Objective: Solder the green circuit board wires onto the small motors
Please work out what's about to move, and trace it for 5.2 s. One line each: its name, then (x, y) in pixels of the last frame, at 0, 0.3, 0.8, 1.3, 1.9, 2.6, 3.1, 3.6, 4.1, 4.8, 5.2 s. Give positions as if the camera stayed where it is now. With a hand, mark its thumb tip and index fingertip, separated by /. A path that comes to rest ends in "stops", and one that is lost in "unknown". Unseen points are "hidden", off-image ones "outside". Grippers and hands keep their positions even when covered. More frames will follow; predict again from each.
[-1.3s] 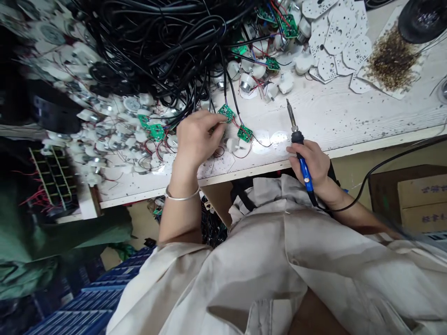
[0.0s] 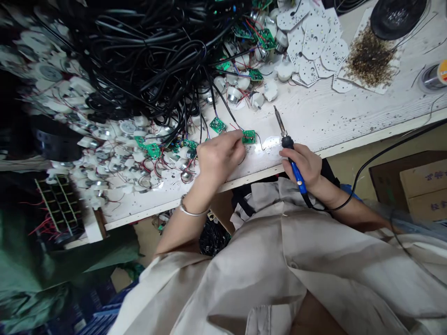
blue and black soldering iron: (293, 164) (295, 160) (295, 159) (313, 162) (324, 164) (325, 162) (313, 161) (304, 161) (305, 159) (299, 161) (298, 161)
left hand: (237, 140)/(242, 137) (265, 139)/(267, 139) (269, 150)/(268, 151) (265, 152)/(265, 155) (264, 151)/(265, 154) (263, 150)/(265, 154) (266, 151)/(267, 156) (121, 159)/(127, 157) (121, 194)/(123, 187) unknown
right hand: (282, 159)/(279, 151) (285, 157)/(284, 146) (285, 156)/(284, 146) (299, 159)/(296, 149) (312, 151)/(298, 155) (315, 148)/(300, 154) (300, 164)/(302, 146) (291, 163)/(292, 148) (293, 163)/(296, 147) (291, 160)/(288, 148) (289, 158)/(286, 146)

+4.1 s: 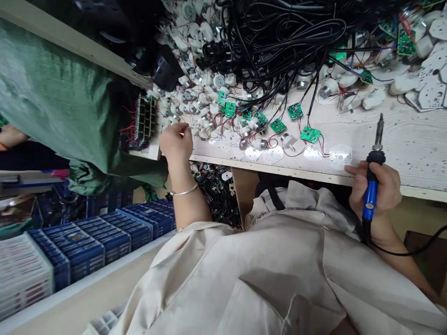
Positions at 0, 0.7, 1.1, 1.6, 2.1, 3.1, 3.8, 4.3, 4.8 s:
blue and black soldering iron: (372, 181) (365, 179) (364, 179) (365, 178) (365, 177) (412, 199) (402, 192) (401, 184) (372, 175)
right hand: (351, 178)/(371, 164) (353, 174)/(362, 161) (353, 171)/(361, 159) (353, 169)/(362, 158) (353, 169)/(358, 156) (402, 182)/(384, 174) (392, 176)/(373, 173) (385, 178)/(386, 165) (356, 174)/(357, 157)

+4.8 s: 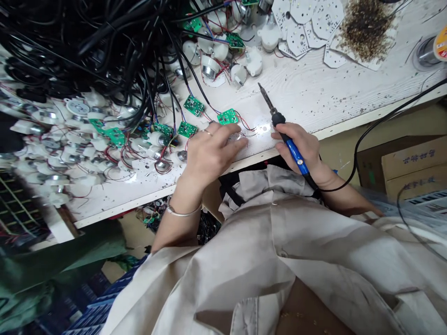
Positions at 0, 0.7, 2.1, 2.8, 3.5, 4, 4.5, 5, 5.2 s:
blue and black soldering iron: (288, 140) (287, 142) (320, 143) (334, 139) (330, 139) (360, 100) (319, 105) (285, 130) (279, 137)
dark green circuit board with wires: (235, 41) (235, 41) (235, 41) (235, 41) (235, 41) (235, 41) (223, 69) hidden hidden
white round LED plate: (262, 128) (262, 128) (262, 128) (262, 128) (216, 142) (226, 146) (234, 146) stops
white round LED plate: hidden hidden hidden hidden hidden hidden hidden (269, 116) (260, 126)
left hand: (240, 145)/(244, 141) (254, 132)/(252, 132) (249, 132)/(252, 135) (251, 134)/(252, 137) (203, 139)/(200, 137) (210, 131)/(206, 124) (216, 77)/(220, 67) (219, 108)/(220, 101) (215, 122)/(221, 114)
right hand: (277, 146)/(271, 129) (275, 146)/(271, 130) (308, 131)/(294, 135) (334, 124)/(312, 124) (332, 127)/(319, 121) (340, 96)/(348, 72) (310, 104)/(302, 92) (276, 130)/(269, 117) (271, 135)/(262, 124)

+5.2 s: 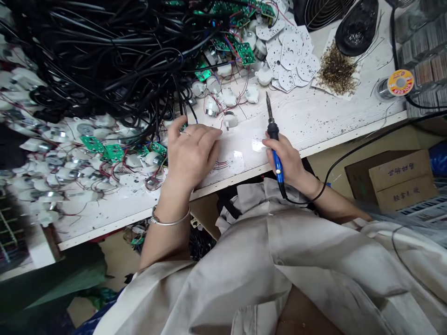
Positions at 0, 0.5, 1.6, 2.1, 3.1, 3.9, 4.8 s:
blue and black soldering iron: (275, 154) (300, 146) (364, 121) (290, 167) (294, 163) (277, 159) (271, 160)
dark green circuit board with wires: hidden hidden hidden (210, 131) (214, 132) (220, 130) (212, 129)
left hand: (218, 141)/(224, 134) (211, 134)/(207, 131) (234, 139)/(236, 140) (241, 144)/(242, 148) (241, 144)/(242, 149) (227, 151)/(225, 139) (243, 143)/(242, 145)
right hand: (268, 152)/(260, 143) (291, 145)/(290, 130) (364, 103)/(354, 96) (278, 162)/(271, 155) (279, 157)/(271, 154) (267, 161)/(263, 145) (261, 161)/(256, 148)

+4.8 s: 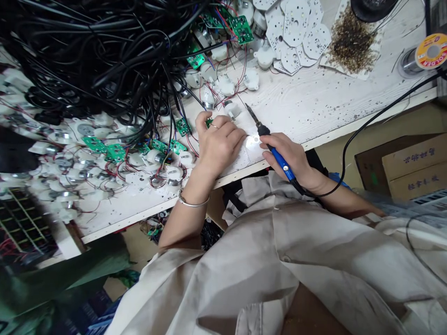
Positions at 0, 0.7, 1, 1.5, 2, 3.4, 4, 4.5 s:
blue and black soldering iron: (275, 153) (268, 149) (302, 155) (293, 159) (299, 157) (273, 151) (271, 155) (271, 154)
left hand: (245, 136)/(244, 137) (241, 141)/(240, 143) (240, 142)/(240, 144) (241, 142)/(239, 144) (239, 142)/(239, 145) (73, 154)/(67, 149) (87, 152)/(75, 161) unknown
right hand: (264, 154)/(258, 140) (257, 151)/(252, 135) (289, 147)/(278, 140) (278, 151)/(269, 149) (287, 148)/(276, 146) (264, 154)/(259, 138) stops

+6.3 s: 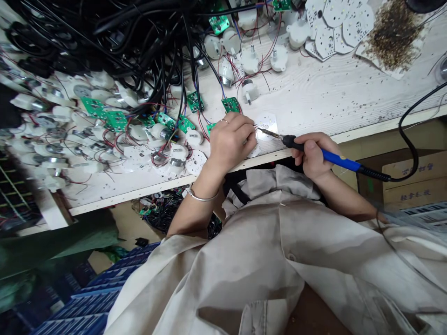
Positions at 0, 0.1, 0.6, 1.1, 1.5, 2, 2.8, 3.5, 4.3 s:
blue and black soldering iron: hidden (319, 152) (326, 148) (301, 142) (289, 143) (288, 143) (325, 150) (323, 146) (347, 152)
dark green circuit board with wires: (230, 105) (230, 105) (230, 105) (230, 105) (231, 105) (233, 104) (232, 105) (233, 105) (219, 111)
white round LED plate: (266, 126) (266, 126) (266, 126) (266, 126) (266, 126) (266, 126) (266, 126) (266, 126) (254, 126)
left hand: (253, 131)/(255, 134) (252, 130)/(254, 133) (252, 130)/(255, 134) (255, 133)/(255, 133) (243, 87)/(234, 77) (261, 130)/(258, 133) (253, 133)/(255, 136) (253, 132)/(254, 136) (241, 140)/(239, 143)

